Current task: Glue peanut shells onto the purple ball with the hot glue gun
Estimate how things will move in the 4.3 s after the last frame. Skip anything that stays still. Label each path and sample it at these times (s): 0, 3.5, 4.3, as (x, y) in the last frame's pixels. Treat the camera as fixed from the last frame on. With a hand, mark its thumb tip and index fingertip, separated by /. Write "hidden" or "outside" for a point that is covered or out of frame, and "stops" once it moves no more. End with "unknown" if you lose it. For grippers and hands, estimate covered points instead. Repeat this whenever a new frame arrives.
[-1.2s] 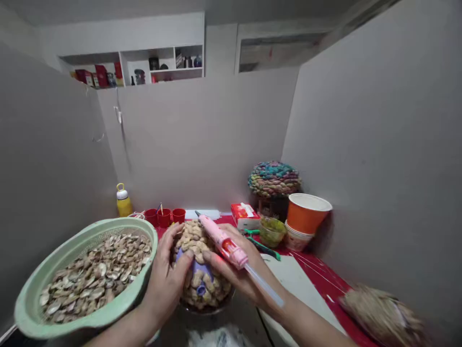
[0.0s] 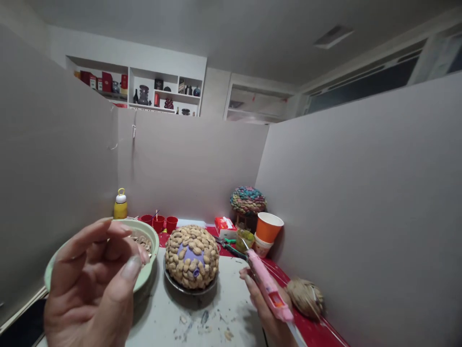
pink hot glue gun: (269, 286) (254, 288) (255, 293)
left hand: (136, 258)/(103, 226) (145, 249)/(144, 249) (187, 245)/(185, 253)
right hand: (253, 278)/(245, 273) (242, 295)/(235, 272) (238, 290)/(234, 279)

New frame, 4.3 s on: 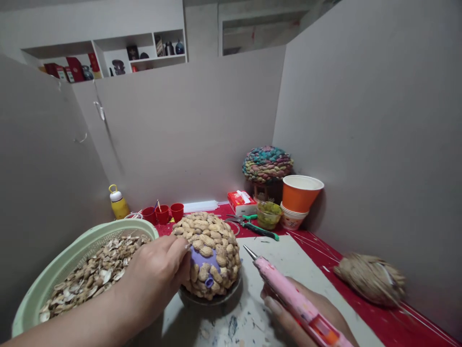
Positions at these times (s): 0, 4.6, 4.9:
pink hot glue gun: (296, 302) (295, 300) (313, 312)
left hand: (182, 252)/(182, 264) (183, 264)/(189, 256) (211, 296)/(210, 304)
right hand: (269, 299)/(259, 280) (268, 307)/(260, 297) (272, 309)/(264, 295)

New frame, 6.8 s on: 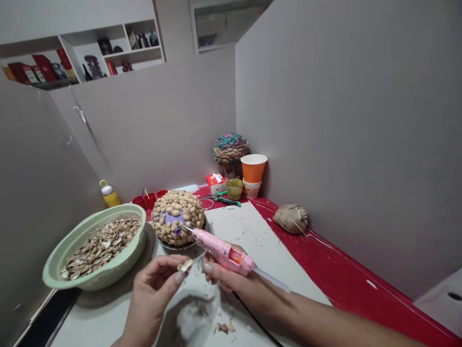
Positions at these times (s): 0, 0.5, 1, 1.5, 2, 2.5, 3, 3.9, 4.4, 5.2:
pink hot glue gun: (222, 253) (219, 277) (216, 288) (215, 294) (216, 294) (216, 292) (213, 265) (204, 269) stops
peanut shell: (186, 266) (170, 270) (173, 269) (175, 271) (173, 269) (174, 270) (166, 260) (168, 259) (170, 260) (172, 260)
left hand: (184, 273)/(180, 267) (165, 264)/(170, 262) (170, 269)/(173, 262) (172, 269)/(173, 267) (173, 270)/(172, 268) (174, 270)/(172, 268) (166, 259)/(164, 255) (167, 260)/(164, 258) (170, 260)/(167, 259) (171, 260)/(168, 259)
right hand: (203, 269)/(212, 275) (204, 291)/(219, 288) (201, 299)/(217, 292) (199, 300)/(215, 298) (200, 298)/(217, 299) (199, 293)/(216, 299) (197, 277)/(206, 280) (193, 280)/(207, 278) stops

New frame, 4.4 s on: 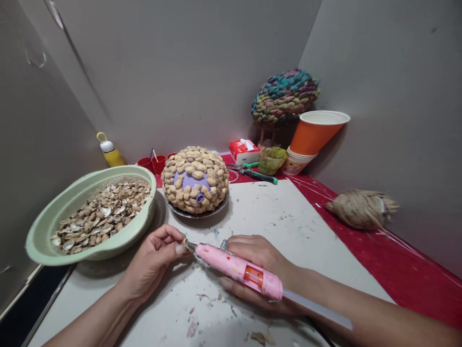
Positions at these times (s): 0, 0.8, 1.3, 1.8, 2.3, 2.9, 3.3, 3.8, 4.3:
left hand: (187, 245)/(182, 243) (189, 247)/(182, 243) (186, 244)/(181, 239) (186, 246)/(182, 237) (185, 245)/(180, 237) (184, 244)/(178, 234) (182, 243)/(176, 235) (181, 241)/(175, 231) (178, 240)/(173, 230)

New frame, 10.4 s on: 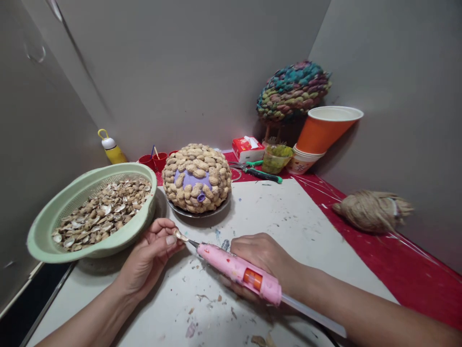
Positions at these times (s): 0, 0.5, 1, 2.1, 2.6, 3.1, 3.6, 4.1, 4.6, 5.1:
pink hot glue gun: (238, 271) (268, 266) (253, 141) (212, 161) stops
peanut shell: (180, 236) (182, 260) (144, 190) (180, 170) (178, 169) (181, 171) (180, 171) (178, 175) (179, 178) (182, 175)
left hand: (176, 237)/(174, 228) (181, 256)/(173, 252) (148, 205)/(136, 197) (186, 170)/(175, 171) (181, 169)/(175, 169) (184, 171)/(179, 172) (182, 172)/(178, 170) (178, 177)/(176, 176) (176, 178)/(175, 176) (180, 179)/(182, 176)
right hand: (226, 273)/(243, 276) (242, 262)/(253, 275) (226, 153)/(230, 162) (200, 172)/(203, 164) (201, 172)/(206, 165) (202, 174)/(207, 166) stops

